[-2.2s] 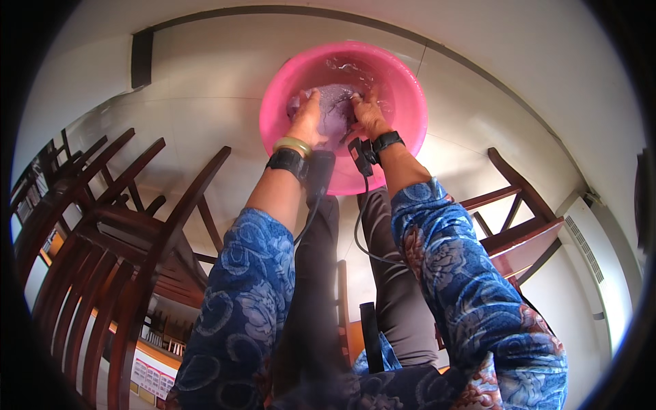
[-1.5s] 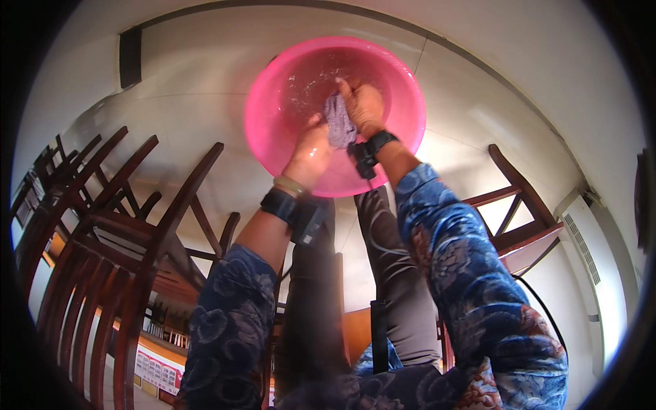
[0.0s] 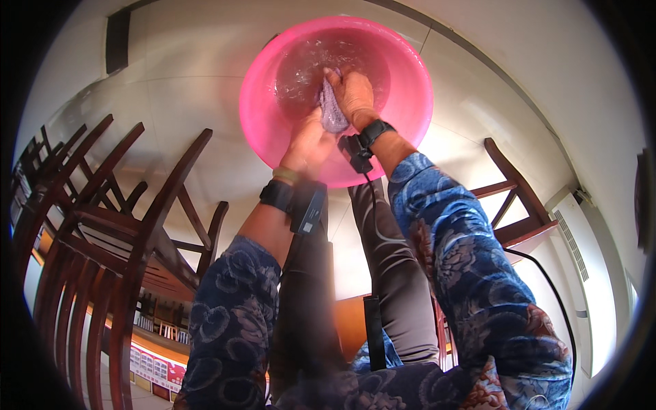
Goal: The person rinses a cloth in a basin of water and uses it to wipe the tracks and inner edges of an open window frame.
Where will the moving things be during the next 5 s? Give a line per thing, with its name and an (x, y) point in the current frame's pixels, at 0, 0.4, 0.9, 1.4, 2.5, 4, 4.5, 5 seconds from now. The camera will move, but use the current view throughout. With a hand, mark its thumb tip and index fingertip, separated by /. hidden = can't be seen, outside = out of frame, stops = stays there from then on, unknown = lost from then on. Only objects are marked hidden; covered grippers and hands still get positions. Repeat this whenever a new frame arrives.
purple cloth: (331, 108) (308, 124) (339, 118) (339, 117) (338, 131) (342, 257) (391, 350) outside
wooden chopstick: hidden hidden hidden hidden hidden (528, 283) (488, 246) (535, 273)
left hand: (331, 110)/(338, 104) (302, 111)/(310, 110) (309, 112)/(308, 100) (333, 85)/(343, 91) (354, 83)/(356, 102) (336, 233)/(339, 212) outside outside
right hand: (327, 70)/(338, 74) (307, 134)/(302, 123) (347, 106)/(329, 111) (324, 140)/(323, 133) (320, 155)/(316, 151) (464, 214)/(440, 194) (477, 239)/(475, 242) (506, 261)/(506, 254)

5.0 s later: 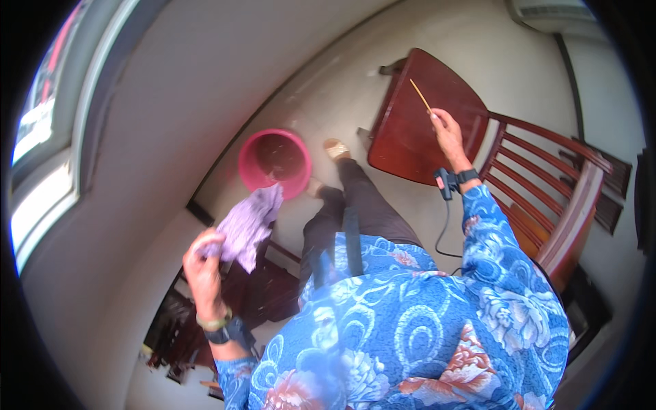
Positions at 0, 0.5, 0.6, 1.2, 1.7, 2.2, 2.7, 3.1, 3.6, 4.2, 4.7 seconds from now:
purple cloth: (247, 225) (228, 209) (236, 209) (220, 209) (260, 164) (252, 135) (246, 145) (248, 155) (252, 141) (260, 140) (252, 139)
wooden chopstick: (423, 99) (281, 189) (281, 184) (276, 211) hidden hidden hidden hidden hidden hidden hidden
left hand: (215, 238)/(218, 232) (238, 230)/(217, 205) (241, 227)/(223, 204) (180, 201)/(194, 190) (277, 275)/(281, 261) (232, 133)/(247, 105) (218, 135)/(233, 115) (220, 140)/(238, 120) (233, 136)/(247, 114) (246, 136)/(250, 117) (244, 135)/(246, 115)
right hand: (425, 118)/(423, 114) (317, 158)/(312, 153) (315, 154)/(310, 149) (310, 163)/(305, 158) (283, 181)/(258, 157) (225, 117)/(217, 115) (215, 117)/(216, 113) (209, 127)/(214, 121) (223, 114)/(219, 110) (236, 109)/(232, 106) (228, 109)/(232, 104)

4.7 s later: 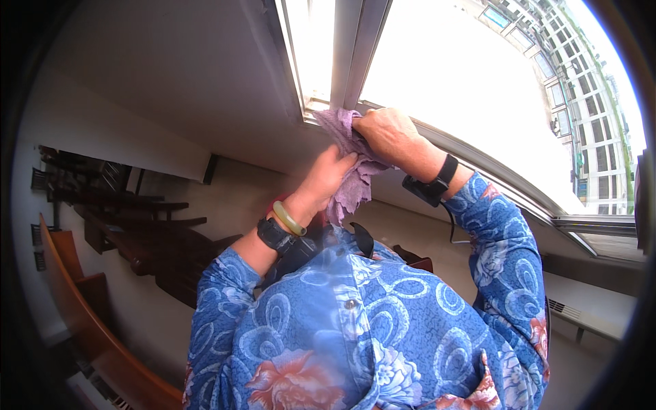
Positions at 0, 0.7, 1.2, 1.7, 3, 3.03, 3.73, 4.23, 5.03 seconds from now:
purple cloth: (352, 164) (369, 172) (348, 176) (367, 176) (386, 212) (388, 204) (347, 180) (396, 156) (444, 162)
left hand: (356, 155)/(363, 149) (373, 175)/(377, 168) (357, 164)/(365, 159) (365, 165)/(374, 164) (362, 199)/(379, 186) (361, 204)/(379, 187) (341, 159)/(349, 153) (384, 228)/(411, 193) (321, 176)/(330, 172)
right hand: (367, 133)/(369, 134) (388, 150)/(391, 146) (358, 142)/(368, 137) (372, 136)/(380, 138) (413, 209)/(407, 197) (413, 209)/(406, 196) (422, 188)/(412, 180) (406, 178)/(393, 165) (469, 175)/(462, 165)

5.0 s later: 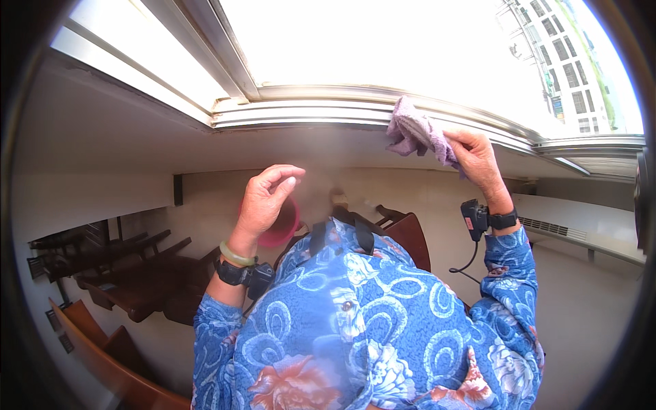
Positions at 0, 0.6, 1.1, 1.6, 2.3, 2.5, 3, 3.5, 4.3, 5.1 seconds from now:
purple cloth: (418, 133) (368, 192) (413, 155) (301, 131) (264, 122) (307, 119) (262, 119) (494, 152) (491, 175) (459, 160)
left hand: (294, 180)/(302, 173) (383, 197)/(394, 192) (282, 203)/(289, 196) (257, 205)/(264, 198) (246, 210)/(252, 201) (239, 212)/(245, 203) (238, 211)/(244, 203) (238, 207)/(243, 200) (226, 205)/(233, 203) (228, 204)/(236, 199)
right hand: (447, 141)/(438, 132) (378, 199)/(371, 177) (432, 152)/(422, 144) (331, 139)/(321, 132) (299, 123)/(291, 121) (333, 118)/(332, 120) (295, 116)/(292, 115) (508, 160)/(503, 157) (507, 160)/(507, 160) (480, 147)/(476, 141)

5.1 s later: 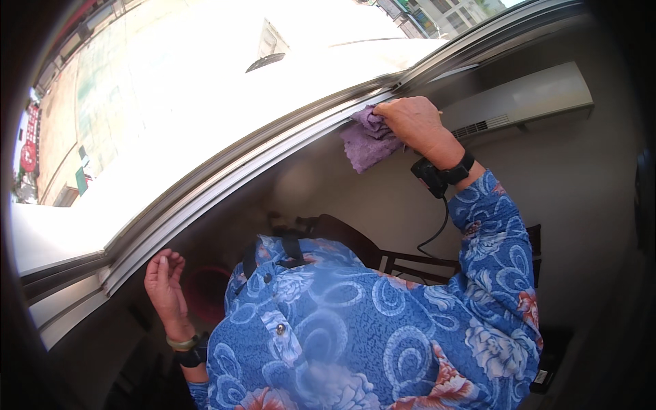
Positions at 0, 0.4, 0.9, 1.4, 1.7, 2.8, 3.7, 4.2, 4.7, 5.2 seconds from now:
purple cloth: (369, 138) (435, 144) (412, 149) (364, 162) (403, 159) (389, 151) (167, 180) (222, 196) (207, 236) (173, 274)
left hand: (161, 259)/(166, 251) (162, 261)/(168, 255) (169, 257)/(175, 252) (171, 255)/(178, 249) (168, 258)/(175, 252) (176, 256)/(181, 249) (175, 272)/(178, 265) (187, 234)/(189, 219) (192, 258)/(203, 243) (130, 297)/(133, 282)
right hand: (387, 119)/(382, 114) (441, 136)/(435, 129) (432, 146)/(425, 139) (383, 153)/(376, 150) (420, 149)/(412, 141) (404, 136)/(398, 129) (185, 170)/(184, 165) (226, 180)/(208, 176) (212, 212)/(199, 214) (209, 230)/(203, 227)

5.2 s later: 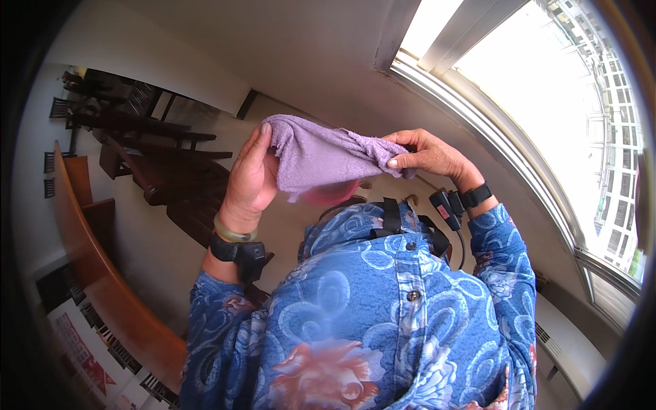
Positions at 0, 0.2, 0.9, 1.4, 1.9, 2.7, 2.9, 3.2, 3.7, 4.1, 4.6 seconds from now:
purple cloth: (326, 156) (317, 162) (313, 139) (359, 134) (435, 134) (552, 239) (548, 262) (552, 239) (527, 205) (541, 222) (519, 203)
left hand: (264, 125)/(285, 120) (261, 116)/(287, 107) (241, 94)/(261, 87) (349, 112)/(363, 112) (441, 163)/(446, 158) (409, 102)/(409, 106) (407, 102)/(407, 106) (406, 101)/(406, 105) (399, 88)/(399, 92) (340, 49)/(348, 51) (315, 67)/(325, 68)
right hand: (389, 161)/(378, 152) (375, 169)/(369, 163) (379, 164)/(369, 160) (388, 141)/(371, 126) (440, 161)/(452, 128) (555, 248)/(555, 250) (537, 235)/(540, 234) (553, 245)/(553, 245) (533, 219)/(538, 213) (545, 228)/(550, 222) (525, 207)/(530, 208)

